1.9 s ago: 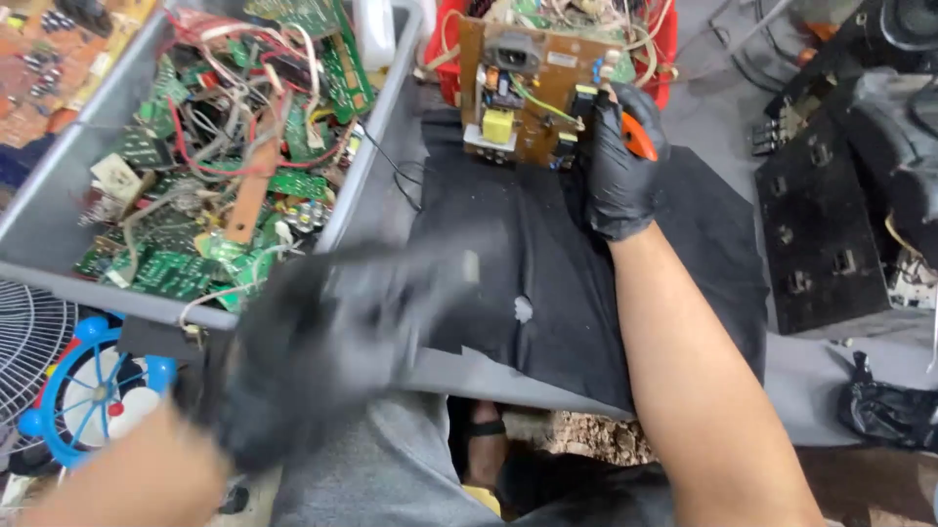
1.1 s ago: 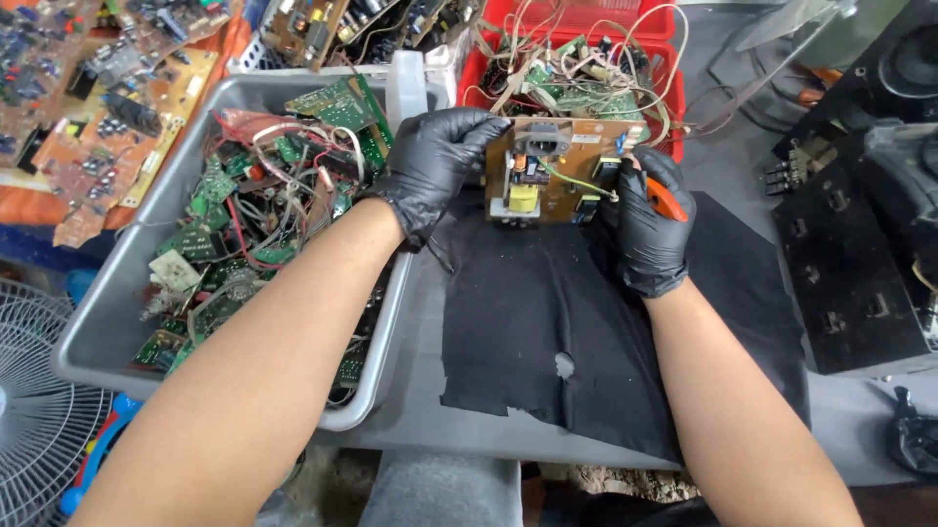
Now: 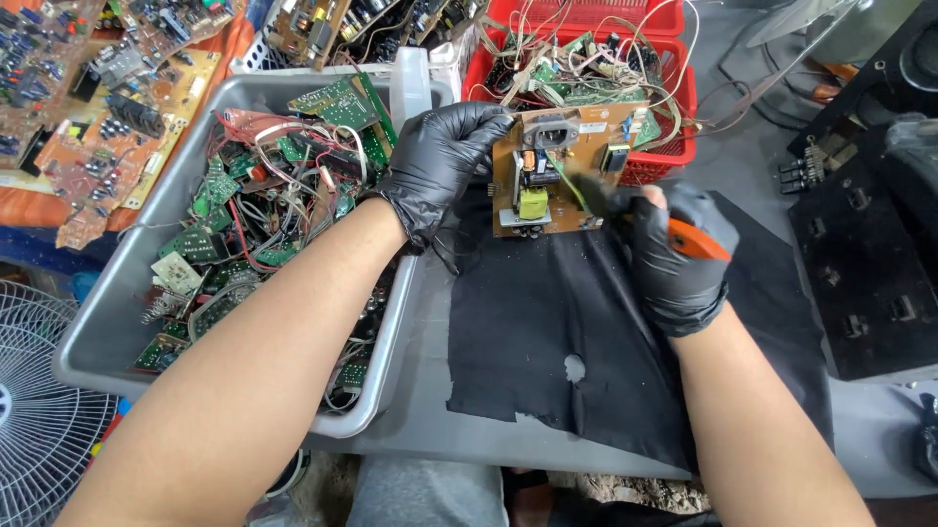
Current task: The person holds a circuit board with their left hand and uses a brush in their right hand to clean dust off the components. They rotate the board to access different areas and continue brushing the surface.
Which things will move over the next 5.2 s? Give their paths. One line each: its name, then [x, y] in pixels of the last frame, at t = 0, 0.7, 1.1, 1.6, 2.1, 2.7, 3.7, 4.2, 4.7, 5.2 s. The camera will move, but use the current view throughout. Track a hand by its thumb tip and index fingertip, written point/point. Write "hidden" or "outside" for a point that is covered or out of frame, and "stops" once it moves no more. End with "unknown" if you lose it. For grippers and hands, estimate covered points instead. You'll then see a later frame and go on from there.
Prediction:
brown circuit board with yellow transformer: [563, 170] [561, 167] [562, 166] [563, 164] [566, 165] [562, 167] [561, 153] [554, 156] [543, 148] [544, 164]
orange-handled brush: [648, 221] [657, 210] [667, 211] [700, 206] [698, 218] [665, 216] [677, 200] [647, 210] [637, 219] [619, 226]
left hand: [503, 111]/[504, 108] [503, 107]/[504, 115] [504, 109]/[504, 113] [508, 111]/[508, 114] [507, 114]/[508, 117] [507, 115]/[510, 116] [502, 117]/[505, 102] [503, 117]/[508, 103] [486, 100]/[488, 89] [485, 97]/[491, 99]
right hand: [640, 183]/[619, 202] [659, 175]/[641, 187] [677, 189]/[659, 210] [698, 169]/[669, 199] [697, 192]/[663, 217] [669, 180]/[658, 209] [683, 179]/[658, 191] [648, 182]/[645, 221] [637, 198]/[617, 216] [611, 201]/[616, 222]

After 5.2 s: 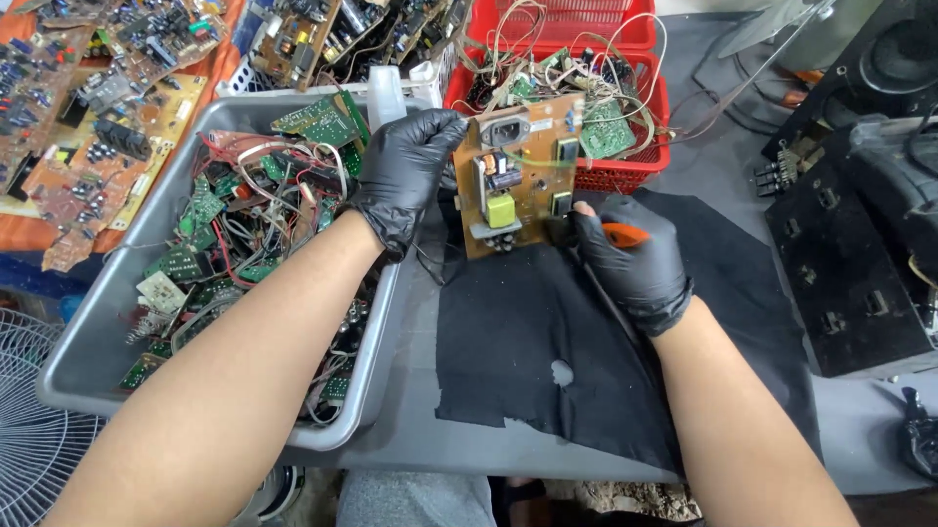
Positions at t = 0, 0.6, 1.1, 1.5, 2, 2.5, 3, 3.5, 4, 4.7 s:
brown circuit board with yellow transformer: [519, 174] [519, 174] [520, 173] [514, 177] [515, 177] [521, 179] [536, 181] [553, 176] stops
orange-handled brush: [594, 231] [609, 229] [598, 229] [612, 222] [628, 217] [655, 219] [587, 245] [601, 224] [603, 215] [577, 250]
left hand: [458, 111]/[464, 113] [456, 114]/[460, 116] [459, 124]/[469, 124] [457, 126]/[465, 125] [458, 125]/[464, 119] [457, 121]/[463, 119] [471, 126]/[477, 116] [473, 136]/[487, 100] [479, 135]/[489, 101] [565, 219]/[567, 197]
right hand: [584, 208]/[590, 228] [596, 208]/[598, 226] [594, 199]/[602, 233] [613, 189]/[615, 227] [633, 183]/[618, 218] [659, 168]/[630, 192] [579, 185]/[584, 190] [618, 172]/[614, 166] [623, 167]/[616, 179] [566, 202]/[576, 165]

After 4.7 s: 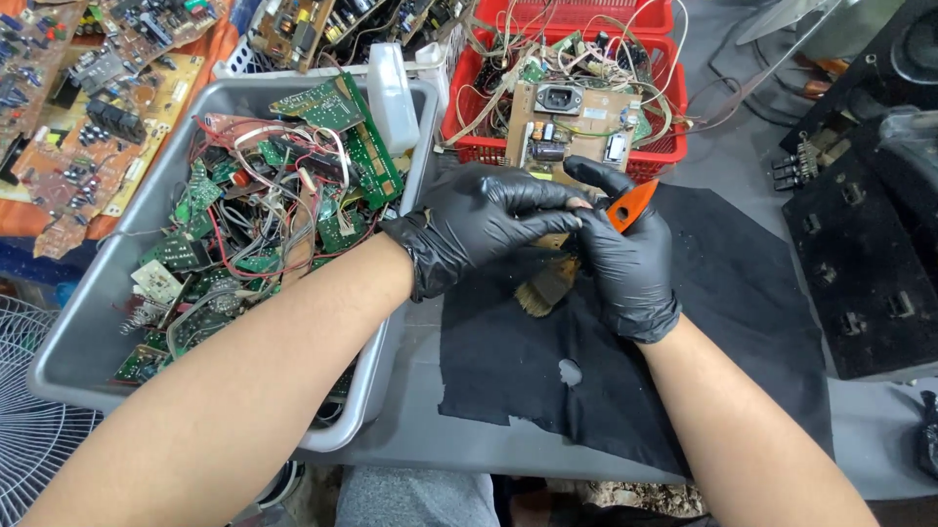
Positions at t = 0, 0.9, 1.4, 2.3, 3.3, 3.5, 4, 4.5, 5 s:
orange-handled brush: [589, 246] [577, 246] [573, 251] [586, 265] [575, 259] [575, 255] [577, 257] [592, 251] [628, 215]
left hand: [579, 213]/[581, 189] [551, 183]/[557, 181] [547, 202]/[551, 216] [555, 190]/[562, 188] [575, 204]/[587, 180] [571, 202]/[579, 181] [571, 210]/[555, 232] [565, 208]/[562, 221] [528, 129]/[521, 142]
right hand: [579, 195]/[591, 155] [558, 200]/[567, 168] [543, 217]/[550, 184] [554, 230]/[553, 225] [556, 220]/[556, 211] [557, 219]/[559, 205] [557, 223]/[557, 215] [576, 206]/[573, 210] [669, 157]/[643, 164]

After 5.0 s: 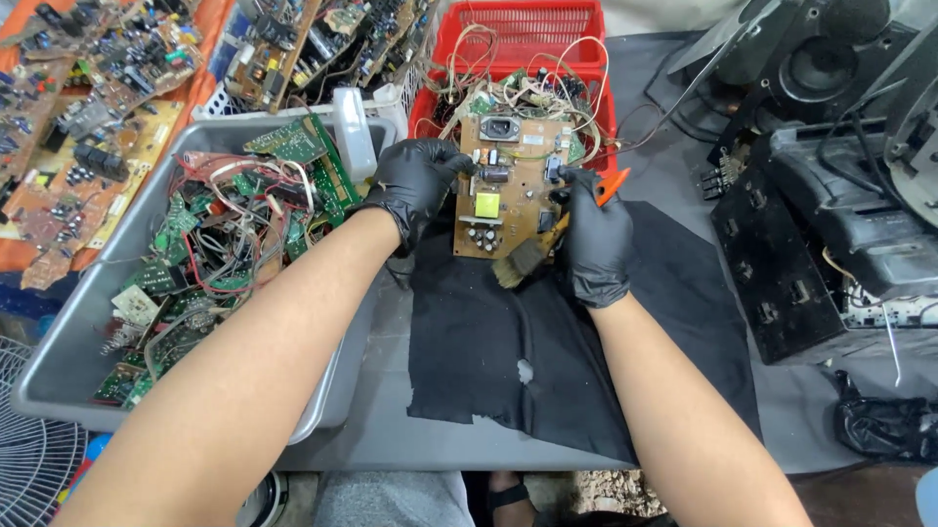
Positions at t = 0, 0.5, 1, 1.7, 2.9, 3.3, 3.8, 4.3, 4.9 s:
orange-handled brush: [563, 227] [569, 200] [548, 213] [596, 193] [600, 203] [573, 214] [551, 227] [555, 225] [514, 223]
left hand: [467, 157]/[462, 168] [482, 206]/[477, 206] [476, 228]/[471, 234] [461, 243]/[445, 250] [469, 249]/[454, 239] [471, 246]/[455, 249] [474, 247]/[460, 240] [466, 246]/[455, 236] [464, 237]/[444, 236]
right hand: [591, 175]/[573, 182] [574, 170]/[571, 180] [551, 181]/[542, 200] [589, 158]/[588, 193] [605, 172]/[581, 193] [556, 172]/[557, 198] [532, 193]/[543, 209] [553, 193]/[547, 215] [502, 216]/[494, 214]

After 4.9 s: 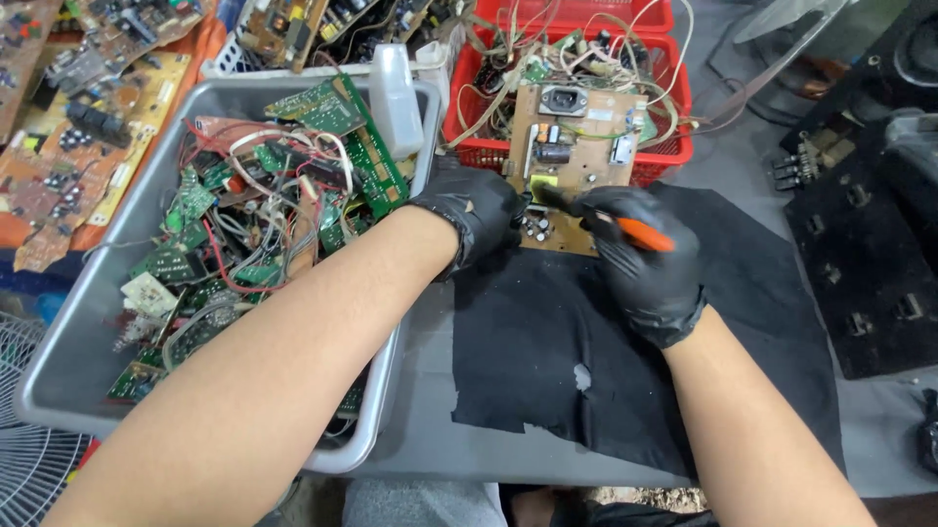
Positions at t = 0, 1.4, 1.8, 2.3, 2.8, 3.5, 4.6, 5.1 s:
orange-handled brush: [601, 217] [630, 222] [598, 237] [597, 239] [575, 244] [582, 249] [608, 224] [613, 231]
left hand: [522, 225]/[498, 222] [521, 238]/[500, 220] [512, 243]/[491, 225] [504, 257]/[487, 229] [500, 261]/[476, 231] [504, 263]/[471, 240] [501, 281]/[481, 246] [497, 269]/[481, 233]
right hand: [586, 207]/[577, 204] [622, 191]/[626, 200] [588, 215]/[593, 227] [579, 221]/[569, 232] [552, 233]/[547, 234] [562, 245]/[564, 242] [587, 219]/[586, 216] [595, 220]/[597, 220]

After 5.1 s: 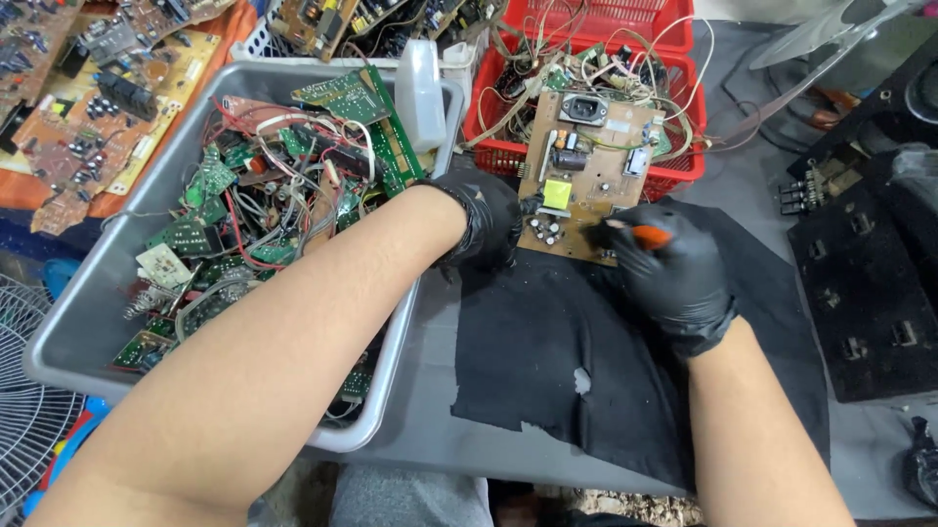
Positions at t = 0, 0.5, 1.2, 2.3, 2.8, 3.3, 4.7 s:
orange-handled brush: [624, 234] [652, 230] [603, 215] [642, 194] [645, 190] [660, 188] [750, 167]
left hand: [505, 265]/[492, 229] [517, 259]/[494, 230] [519, 261]/[491, 236] [511, 260]/[484, 239] [514, 259]/[484, 246] [501, 274]/[480, 250] [523, 277]/[505, 241]
right hand: [607, 222]/[609, 222] [640, 208]/[636, 216] [571, 213]/[575, 206] [619, 195]/[618, 191] [628, 174]/[632, 167] [654, 172]/[647, 184] [740, 154]/[737, 144]

